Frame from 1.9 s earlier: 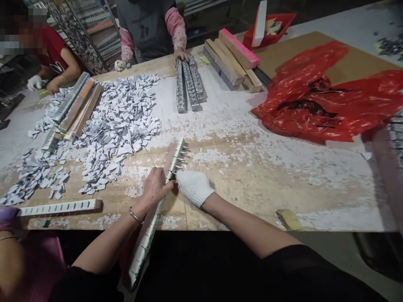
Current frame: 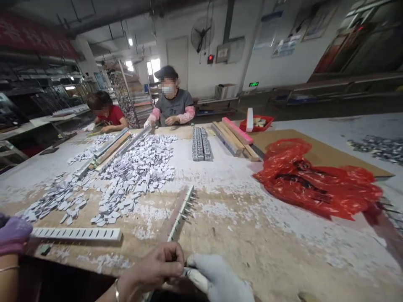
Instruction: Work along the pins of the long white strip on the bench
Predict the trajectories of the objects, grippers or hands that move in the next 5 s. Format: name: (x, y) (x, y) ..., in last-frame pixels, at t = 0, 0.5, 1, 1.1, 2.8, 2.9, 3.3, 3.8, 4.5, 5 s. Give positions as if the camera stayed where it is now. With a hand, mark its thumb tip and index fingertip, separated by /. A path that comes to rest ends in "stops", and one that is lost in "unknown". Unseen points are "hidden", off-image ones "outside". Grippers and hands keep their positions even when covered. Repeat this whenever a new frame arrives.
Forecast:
long white slotted strip: (173, 231) (168, 242) (170, 239) (171, 240) (176, 230) (176, 230) (176, 230) (172, 235) (170, 231) (170, 231)
white-handled hand tool: (198, 279) (193, 241) (189, 236) (189, 237) hidden outside (198, 261) (190, 233) (196, 236) (182, 246)
small flat white piece: (186, 271) (185, 232) (184, 226) (184, 226) hidden hidden hidden hidden hidden hidden
small flat white piece: hidden hidden hidden hidden (179, 280) (189, 296) (189, 250) (185, 222) hidden hidden
left hand: (184, 268)/(178, 265) (177, 230)/(174, 225) (177, 233)/(174, 226) (178, 234)/(175, 225) (183, 287)/(175, 285) (181, 299)/(178, 292) (184, 241)/(185, 242) (179, 230)/(176, 220) (154, 192)/(153, 191) (167, 232)/(167, 232)
right hand: (188, 273)/(190, 285) (189, 238)/(190, 244) (193, 234)/(193, 237) (191, 236)/(193, 239) unknown

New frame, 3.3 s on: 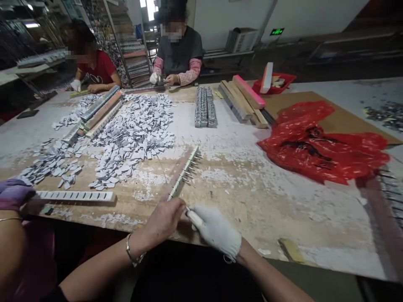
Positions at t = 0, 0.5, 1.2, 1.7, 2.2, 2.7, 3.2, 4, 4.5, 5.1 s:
long white slotted strip: (174, 189) (170, 197) (169, 195) (169, 195) (169, 195) (169, 195) (167, 193) (170, 189) stops
white-handled hand tool: (195, 218) (186, 195) (192, 198) (181, 207) (192, 230) (187, 206) (179, 198) (186, 191) (186, 195) (186, 200)
small flat white piece: (187, 211) (182, 186) hidden hidden hidden hidden hidden hidden hidden hidden
small flat white piece: hidden hidden hidden (170, 202) (178, 224) (180, 198) (176, 193) hidden hidden hidden
small flat white piece: hidden hidden hidden hidden hidden hidden hidden hidden (175, 219) (179, 192)
left hand: (182, 203)/(183, 204) (176, 193)/(173, 185) (150, 159)/(149, 158) (166, 196)/(165, 196) (178, 232)/(172, 233) (168, 192)/(170, 198) (167, 187)/(168, 196) (135, 156)/(135, 154) (176, 221)/(171, 225) (168, 187)/(171, 187)
right hand: (190, 209)/(191, 219) (186, 191)/(189, 195) (191, 198)/(190, 188) (183, 203)/(172, 192) (186, 228)/(179, 228) (184, 201)/(185, 207) (184, 197)/(182, 199) (186, 191)/(184, 181) unknown

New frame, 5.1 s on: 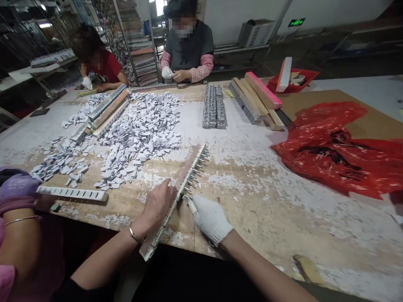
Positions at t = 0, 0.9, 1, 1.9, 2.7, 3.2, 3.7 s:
long white slotted strip: (178, 193) (183, 183) stops
white-handled hand tool: (191, 206) (190, 194) (189, 199) (194, 218) (192, 198) (185, 212) (202, 262)
small flat white piece: hidden hidden (164, 180) (186, 209) hidden hidden hidden
small flat white piece: hidden hidden hidden hidden hidden (172, 199) (190, 258)
left hand: (173, 192)/(176, 191) (145, 169)/(150, 170) (158, 181)/(163, 185) (180, 204)/(182, 208) (136, 167)/(141, 168) (164, 195)/(166, 198) (195, 266)/(184, 254)
right hand: (190, 204)/(190, 208) (190, 197)/(187, 186) (188, 200)/(184, 186) (191, 213)/(191, 219) (190, 200)/(188, 190) (186, 207)/(179, 193) (192, 250)/(192, 254)

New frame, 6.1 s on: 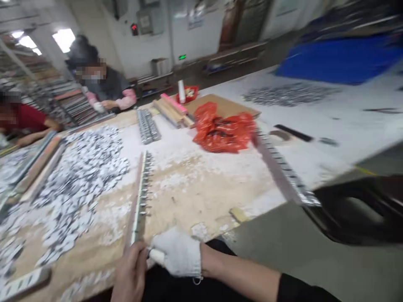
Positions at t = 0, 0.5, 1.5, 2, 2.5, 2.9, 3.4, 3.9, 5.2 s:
white-handled hand tool: (157, 256) (150, 233) (158, 236) (155, 237) (154, 261) (162, 290) (152, 247) (152, 234) (162, 262)
small flat white piece: (149, 251) (144, 227) hidden hidden hidden hidden hidden hidden hidden
small flat white piece: hidden hidden hidden (75, 227) (141, 256) (147, 295) (144, 238) hidden hidden
left hand: (146, 255)/(149, 256) (130, 222)/(135, 226) (84, 231)/(89, 232) (78, 235)/(86, 232) (134, 254)/(135, 262) (144, 283)/(142, 293) (126, 231)/(132, 235) (100, 225)/(105, 224) (145, 262)/(151, 261)
right hand: (151, 255)/(155, 254) (155, 230)/(154, 234) (155, 232)/(150, 226) (149, 231)/(144, 228) (149, 253)/(148, 259) (151, 284)/(158, 297) (154, 240)/(155, 245) (150, 232)/(148, 232) (156, 258)/(160, 265)

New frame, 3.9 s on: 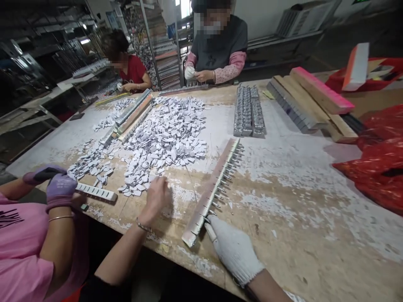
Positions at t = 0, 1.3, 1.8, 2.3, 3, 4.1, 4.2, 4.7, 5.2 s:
long white slotted strip: (214, 187) (214, 187) (219, 182) (220, 184) (222, 186) (222, 186) (222, 186) (222, 186) (218, 182)
white-handled hand tool: (210, 230) (229, 281) (207, 233) (214, 233) (240, 290) outside (243, 297) (219, 257) (206, 233)
small flat white piece: hidden (214, 266) (201, 222) (204, 222) hidden hidden hidden hidden hidden
small flat white piece: hidden hidden hidden hidden (222, 268) (237, 288) (229, 281) (207, 244) (201, 224)
left hand: (166, 187)/(169, 188) (212, 266)/(217, 269) (193, 209)/(196, 211) (194, 212)/(198, 209) (234, 274)/(224, 275) (236, 283)/(225, 284) (228, 276)/(225, 287) (201, 234)/(197, 242) (194, 205)/(197, 210)
right hand: (209, 227)/(206, 224) (223, 271)/(224, 280) (214, 235)/(211, 236) (215, 232)/(215, 234) (244, 284)/(235, 279) (246, 295)/outside (239, 286)/(233, 295) (214, 249)/(214, 255) (213, 235)/(210, 235)

